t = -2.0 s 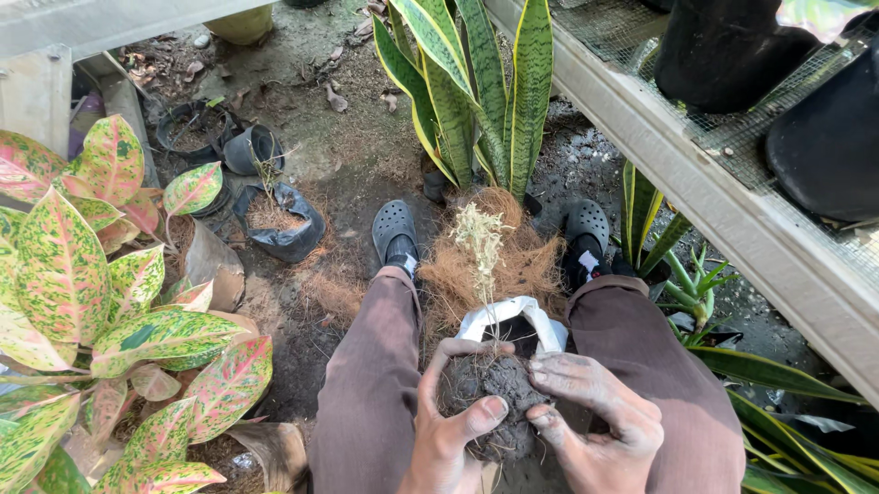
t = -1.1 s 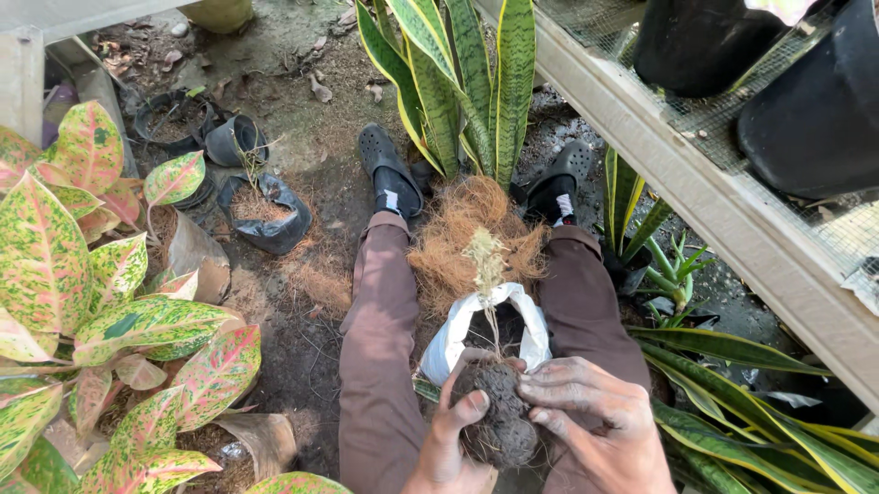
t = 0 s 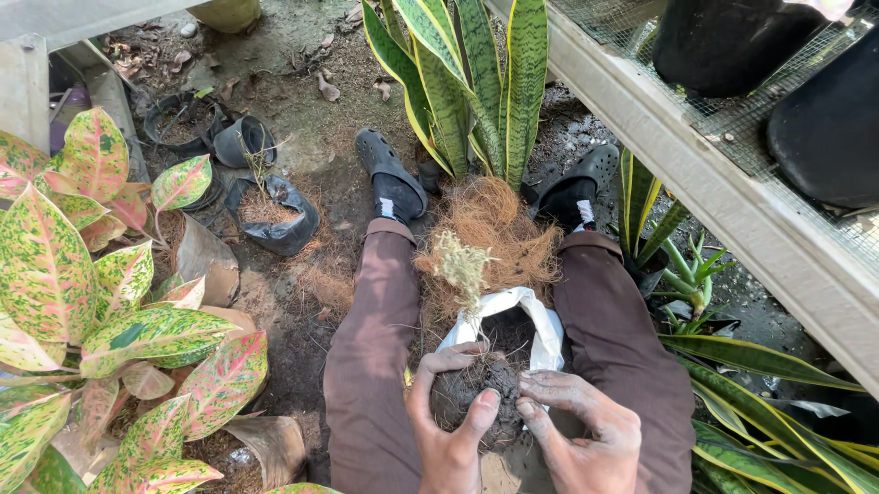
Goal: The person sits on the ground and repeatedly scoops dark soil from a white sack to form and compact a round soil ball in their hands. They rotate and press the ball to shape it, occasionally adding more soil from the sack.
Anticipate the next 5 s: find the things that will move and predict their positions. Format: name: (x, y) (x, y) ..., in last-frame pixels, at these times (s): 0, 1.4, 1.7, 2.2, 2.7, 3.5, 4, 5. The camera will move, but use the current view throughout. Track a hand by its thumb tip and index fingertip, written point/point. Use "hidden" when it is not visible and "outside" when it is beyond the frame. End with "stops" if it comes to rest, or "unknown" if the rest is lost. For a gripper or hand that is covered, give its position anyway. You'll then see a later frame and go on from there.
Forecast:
soil ball with small pale-leaved plant: (478, 398) (493, 437) (494, 436) (494, 414) (495, 402) (499, 410) (500, 419) (503, 417)
left hand: (493, 397)/(467, 366) (490, 416)/(487, 398) (505, 433)/(493, 392) (509, 408)/(490, 370) (509, 416)/(486, 361) (499, 400)/(485, 361) (493, 397)/(488, 371) (502, 405)/(490, 377)
right hand: (523, 400)/(530, 383) (529, 435)/(511, 408) (527, 442)/(522, 408) (531, 421)/(533, 399) (536, 423)/(532, 393) (527, 430)/(546, 390) (521, 435)/(530, 389) (561, 427)/(522, 368)

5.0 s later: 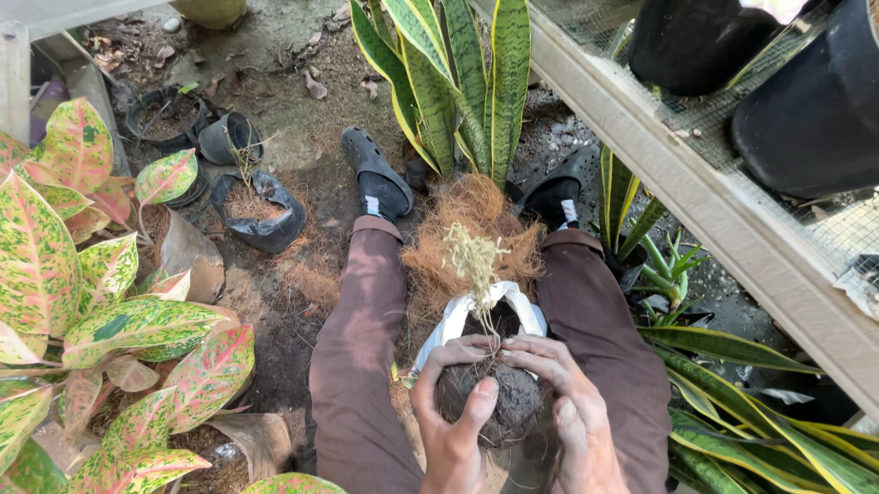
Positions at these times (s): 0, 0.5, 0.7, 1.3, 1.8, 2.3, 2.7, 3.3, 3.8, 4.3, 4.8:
soil ball with small pale-leaved plant: (492, 399) (487, 407) (494, 411) (500, 423) (496, 413) (493, 414) (502, 414) (515, 424) (491, 406) (489, 417) (485, 409)
left hand: (491, 387)/(479, 361) (502, 414)/(484, 379) (494, 421)/(482, 374) (514, 438)/(491, 389) (491, 420)/(484, 374) (495, 419)/(480, 370) (505, 427)/(484, 372) (549, 431)/(523, 391) (495, 404)/(485, 379) (515, 419)/(496, 394) (494, 407)/(484, 384)
right hand: (549, 406)/(510, 352) (535, 402)/(501, 343) (546, 388)/(516, 336) (542, 391)/(532, 331) (569, 388)/(521, 331) (536, 399)/(524, 337) (556, 392)/(521, 335) (552, 401)/(528, 334) (538, 383)/(512, 335) (527, 400)/(500, 346) (532, 415)/(494, 352)

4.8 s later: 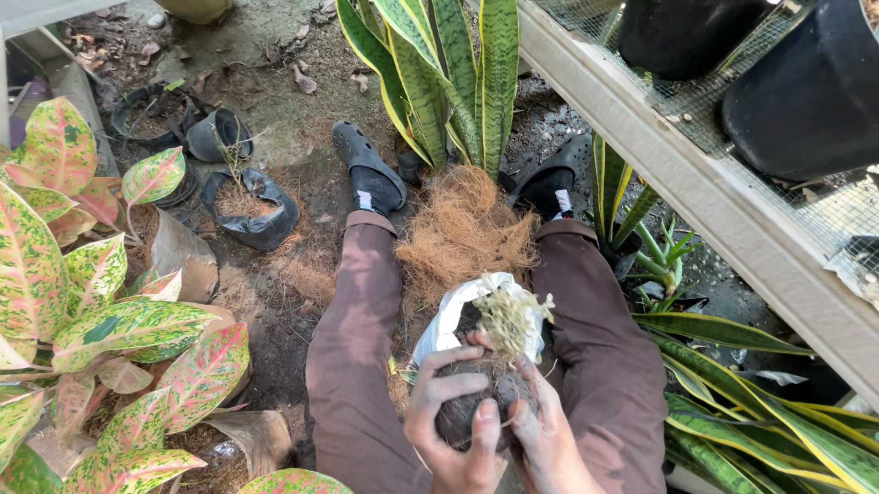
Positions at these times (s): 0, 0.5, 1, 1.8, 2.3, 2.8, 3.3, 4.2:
right hand: (529, 409)/(490, 347) (515, 414)/(505, 356) (536, 414)/(506, 347) (545, 403)/(514, 344) (550, 404)/(528, 363) (549, 389)/(508, 349) (524, 386)/(490, 346) (515, 401)/(489, 341)

